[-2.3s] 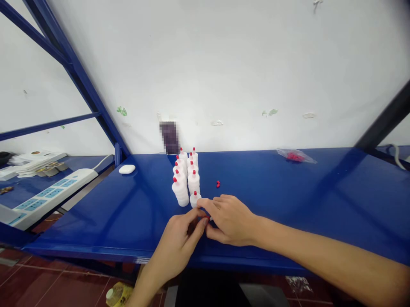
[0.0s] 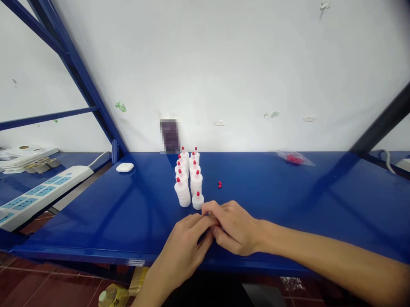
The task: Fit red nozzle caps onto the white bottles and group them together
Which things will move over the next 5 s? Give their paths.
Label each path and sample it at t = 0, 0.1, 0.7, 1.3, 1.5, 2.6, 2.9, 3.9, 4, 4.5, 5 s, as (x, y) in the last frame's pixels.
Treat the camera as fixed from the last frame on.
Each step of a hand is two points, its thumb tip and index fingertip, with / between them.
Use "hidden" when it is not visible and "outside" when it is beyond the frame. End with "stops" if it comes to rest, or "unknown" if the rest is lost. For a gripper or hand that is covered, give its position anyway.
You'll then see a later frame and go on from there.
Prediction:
small red nozzle cap: hidden hidden (189, 191) (198, 190) (199, 190) (199, 190) (199, 190) (199, 190) (199, 190) hidden hidden
small red nozzle cap: (220, 186) (220, 186) (220, 186) (220, 186) (219, 192) (215, 231) (221, 236) hidden hidden (187, 199) (195, 185)
left hand: (213, 231)/(224, 225) (213, 232)/(224, 227) (191, 196)/(190, 196) (199, 200)/(196, 195) (207, 222)/(208, 220) (213, 235)/(213, 241) (215, 238)/(217, 240) (219, 236)/(219, 241) (219, 237)/(220, 240) (192, 204)/(192, 201) (195, 190)/(193, 189)
right hand: (214, 231)/(203, 220) (214, 232)/(202, 221) (216, 189)/(220, 185) (224, 187)/(217, 182) (220, 191)/(219, 193) (210, 252)/(190, 208) (211, 244)/(191, 205) (220, 239)/(200, 224) (220, 239)/(200, 226) (223, 184)/(219, 177) (222, 184)/(223, 184)

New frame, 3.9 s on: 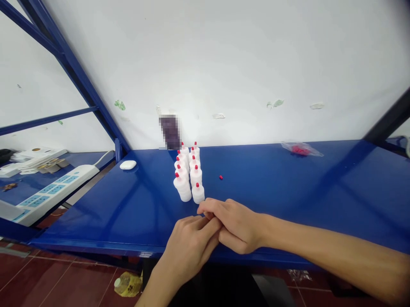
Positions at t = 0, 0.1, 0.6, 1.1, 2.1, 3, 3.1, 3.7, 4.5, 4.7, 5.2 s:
small red nozzle cap: hidden hidden (185, 195) (195, 180) stops
small red nozzle cap: (220, 177) (220, 177) (220, 177) (220, 177) (220, 196) (213, 202) (213, 204) (215, 213) (215, 199) (208, 163) (196, 168)
white nozzle lid: hidden hidden hidden hidden (223, 216) (215, 219) (216, 220) (219, 230) (212, 213) (205, 176) (195, 173)
left hand: (219, 230)/(220, 234) (219, 230)/(221, 233) (190, 198)/(192, 196) (194, 185)/(192, 184) (219, 230)/(216, 226) (208, 221)/(214, 219) (208, 220)/(213, 219) (217, 231)/(213, 207) (211, 222)/(213, 215) (215, 225)/(216, 233) (219, 228)/(220, 236)
right hand: (220, 232)/(199, 218) (220, 233)/(199, 220) (224, 178)/(219, 172) (223, 179)/(224, 178) (216, 192)/(221, 204) (213, 198)/(215, 212) (211, 201)/(216, 215) (214, 238)/(221, 224) (216, 197)/(221, 206) (207, 169)/(216, 177) (204, 171)/(217, 178)

